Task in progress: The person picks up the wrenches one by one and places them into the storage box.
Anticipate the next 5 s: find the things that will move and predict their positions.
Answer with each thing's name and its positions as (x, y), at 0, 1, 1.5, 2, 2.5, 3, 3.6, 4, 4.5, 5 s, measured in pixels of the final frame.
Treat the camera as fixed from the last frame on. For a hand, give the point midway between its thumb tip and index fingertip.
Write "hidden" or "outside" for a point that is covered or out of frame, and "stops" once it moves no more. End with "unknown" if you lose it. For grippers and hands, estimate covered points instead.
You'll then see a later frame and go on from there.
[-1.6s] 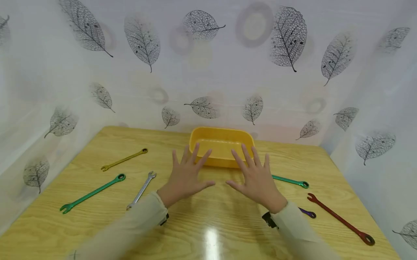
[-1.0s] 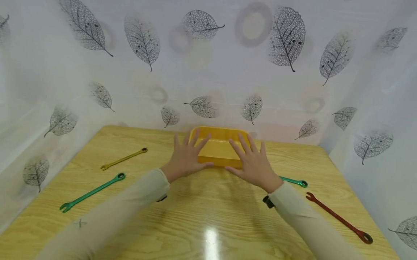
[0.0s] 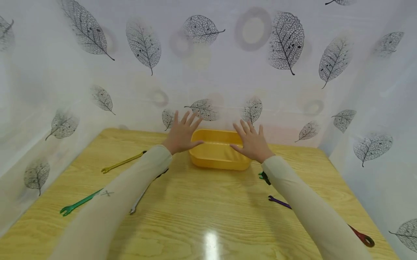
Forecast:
yellow plastic storage box: (220, 150) (220, 150) (220, 150) (222, 149) (220, 153) (219, 157) (217, 164) (216, 170) (214, 176) (214, 181)
left hand: (203, 130) (196, 135) (195, 137) (191, 139) (190, 142) (188, 146) (184, 154) (182, 159) (179, 166) (177, 170)
right hand: (232, 135) (244, 138) (247, 142) (249, 142) (251, 147) (250, 152) (249, 159) (249, 165) (248, 172) (248, 177)

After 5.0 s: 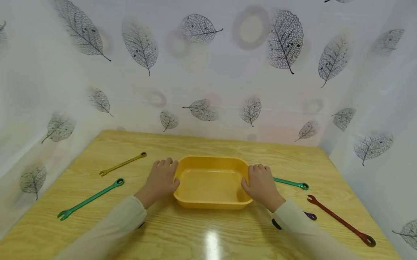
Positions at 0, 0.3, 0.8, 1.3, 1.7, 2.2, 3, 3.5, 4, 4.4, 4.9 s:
left hand: (176, 172) (175, 174) (179, 167) (182, 164) (185, 159) stops
right hand: (247, 178) (248, 181) (250, 177) (248, 179) (253, 176) (271, 186) (281, 207) (282, 208) stops

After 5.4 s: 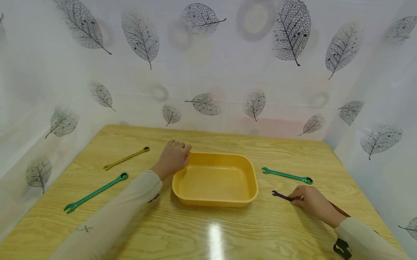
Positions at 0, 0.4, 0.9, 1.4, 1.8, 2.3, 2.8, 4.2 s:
small purple wrench: (291, 200) (292, 200) (291, 201) (292, 201) (294, 202) (297, 198) (294, 191) (276, 166)
right hand: (290, 203) (290, 203) (291, 203) (295, 205) (296, 205) (298, 200) (293, 191) (283, 170)

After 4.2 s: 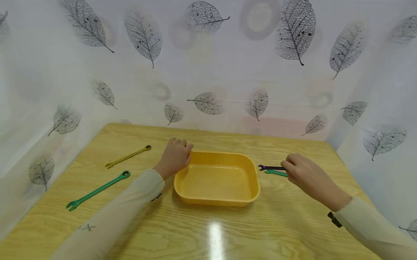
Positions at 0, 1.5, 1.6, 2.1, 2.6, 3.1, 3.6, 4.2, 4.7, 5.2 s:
small purple wrench: (281, 168) (221, 161) (219, 161) (212, 163) (211, 166) (211, 166) (211, 168) (211, 170) stops
right hand: (286, 170) (224, 162) (222, 162) (214, 165) (212, 166) (212, 166) (213, 168) stops

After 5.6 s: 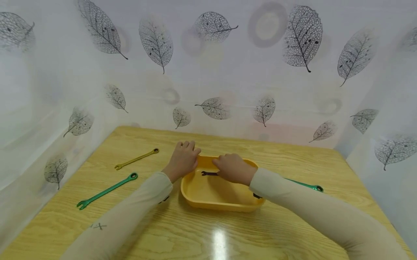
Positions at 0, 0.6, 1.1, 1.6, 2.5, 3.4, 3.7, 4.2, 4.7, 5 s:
right hand: (219, 170) (230, 168) (243, 171) (266, 169) (304, 167) (298, 179) (302, 184) (302, 186) stops

